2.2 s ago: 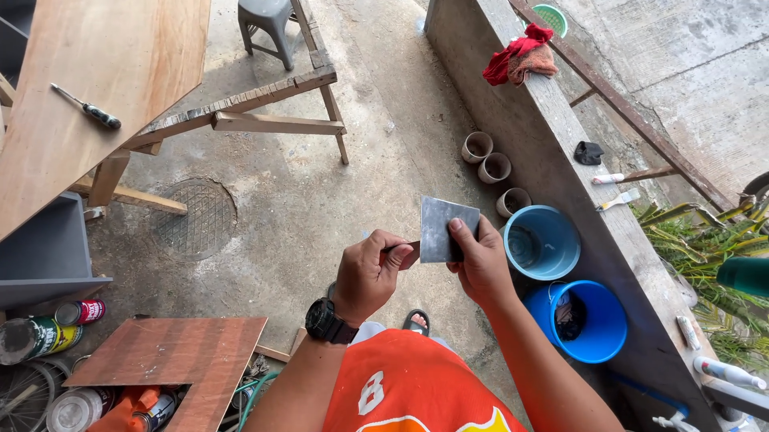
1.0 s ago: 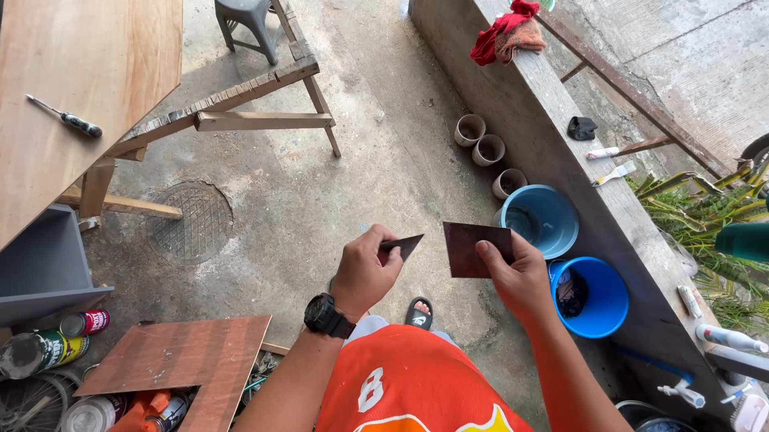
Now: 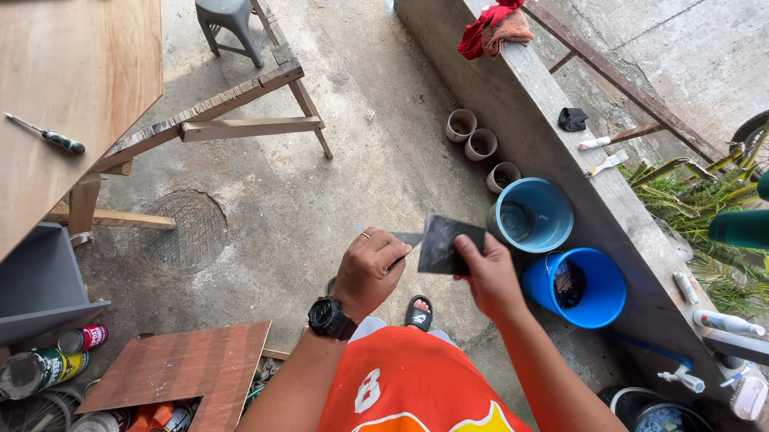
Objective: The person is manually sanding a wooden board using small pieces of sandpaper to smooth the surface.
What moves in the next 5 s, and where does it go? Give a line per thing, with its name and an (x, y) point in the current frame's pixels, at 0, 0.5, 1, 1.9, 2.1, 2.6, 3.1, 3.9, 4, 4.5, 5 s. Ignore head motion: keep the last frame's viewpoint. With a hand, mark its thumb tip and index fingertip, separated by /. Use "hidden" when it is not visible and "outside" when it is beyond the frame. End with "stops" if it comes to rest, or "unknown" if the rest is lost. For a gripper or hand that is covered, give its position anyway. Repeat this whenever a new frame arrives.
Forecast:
dark metal scraper blade: (451, 245) (429, 247) (439, 268) (432, 224) (417, 209) (408, 197) (330, 174) (313, 57) (331, 50) (317, 76) (310, 60)
dark metal scraper blade: (406, 240) (405, 234) (392, 230) (371, 222) (367, 217) (332, 205) (276, 238) (279, 85) (291, 94) (300, 101) (308, 95)
left hand: (404, 249)/(408, 253) (405, 244)/(408, 249) (390, 238)/(395, 241) (370, 233)/(375, 234) (361, 224)/(363, 223) (328, 200)/(328, 192) (279, 186)/(294, 194) (274, 91)/(285, 108) (279, 93)/(291, 105) (309, 102)/(309, 103) (313, 91)/(317, 98)
right hand: (456, 236)/(458, 242) (438, 263)/(432, 253) (444, 262)/(446, 271) (440, 232)/(437, 222) (426, 218)/(422, 211) (422, 193)/(416, 185) (343, 183)/(342, 180) (317, 54)/(314, 51) (332, 40)/(337, 26) (314, 95)/(322, 70) (324, 66)/(313, 56)

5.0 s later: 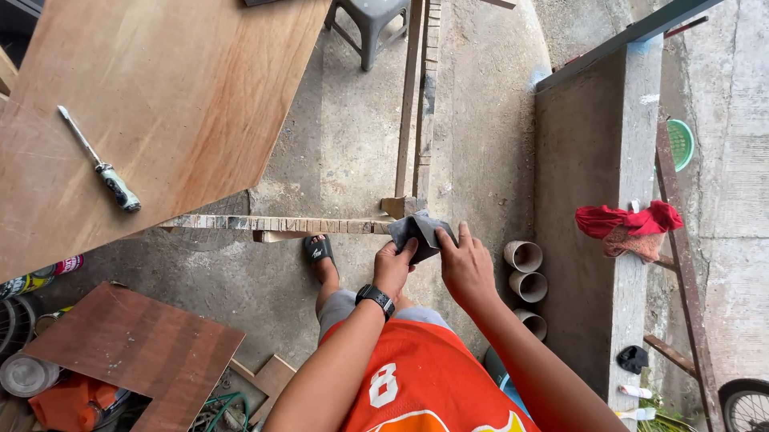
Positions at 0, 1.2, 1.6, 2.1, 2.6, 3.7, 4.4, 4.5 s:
dark metal scraper blade: (435, 232) (424, 224) (417, 225) (423, 223) (418, 214) (424, 219) (445, 231) (438, 237)
right hand: (446, 250)/(441, 230) (438, 241)/(431, 234) (432, 229)/(426, 225) (441, 240)/(433, 233) (433, 228)/(428, 223) (441, 237)/(435, 233) (458, 245)/(452, 234) (447, 246)/(440, 236)

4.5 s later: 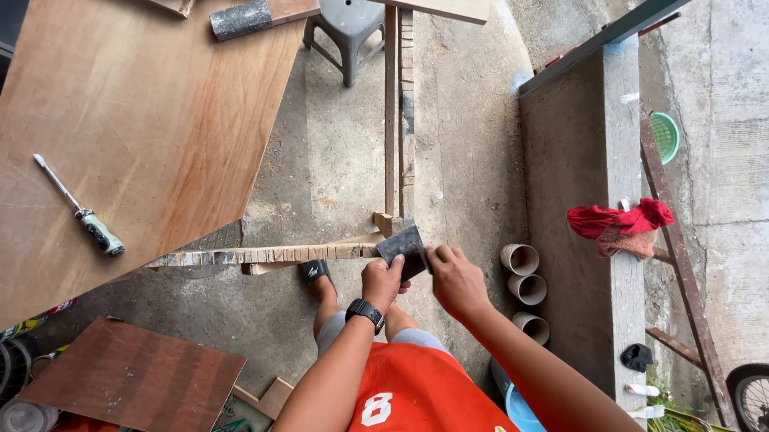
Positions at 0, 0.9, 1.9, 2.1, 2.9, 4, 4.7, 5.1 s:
dark metal scraper blade: (428, 258) (490, 268) (594, 301) (581, 308) (589, 304) (577, 302) (512, 266) (333, 264)
dark metal scraper blade: (402, 252) (444, 258) (518, 291) (520, 289) (515, 290) (491, 282) (446, 265) (305, 297)
left hand: (400, 258)/(403, 274) (437, 258)/(440, 245) (493, 293)/(517, 287) (499, 291)/(518, 287) (502, 300)/(512, 285) (491, 280)/(487, 273) (434, 256)/(434, 257) (319, 308)/(320, 307)
right hand: (438, 266)/(429, 257) (489, 262)/(503, 235) (595, 303)/(604, 302) (590, 306)/(584, 311) (590, 310)/(587, 308) (580, 300)/(581, 294) (525, 267)/(514, 271) (361, 281)/(365, 275)

